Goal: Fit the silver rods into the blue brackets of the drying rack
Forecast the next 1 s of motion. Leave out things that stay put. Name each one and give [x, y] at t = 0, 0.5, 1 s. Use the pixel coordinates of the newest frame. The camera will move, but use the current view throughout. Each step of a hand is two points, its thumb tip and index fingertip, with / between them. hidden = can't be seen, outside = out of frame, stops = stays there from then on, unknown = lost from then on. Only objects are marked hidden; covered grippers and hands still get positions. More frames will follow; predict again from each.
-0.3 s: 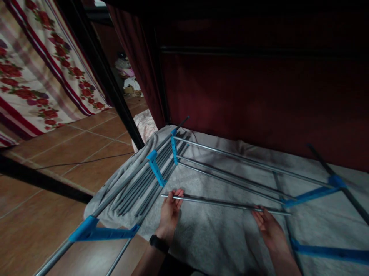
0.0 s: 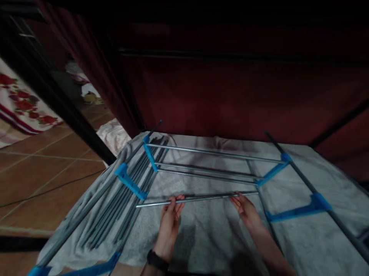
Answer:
silver metal rod: [198, 199] [188, 194] [191, 201]
left hand: [176, 198]/[173, 200] [191, 192]/[187, 193] [200, 200]/[196, 199]

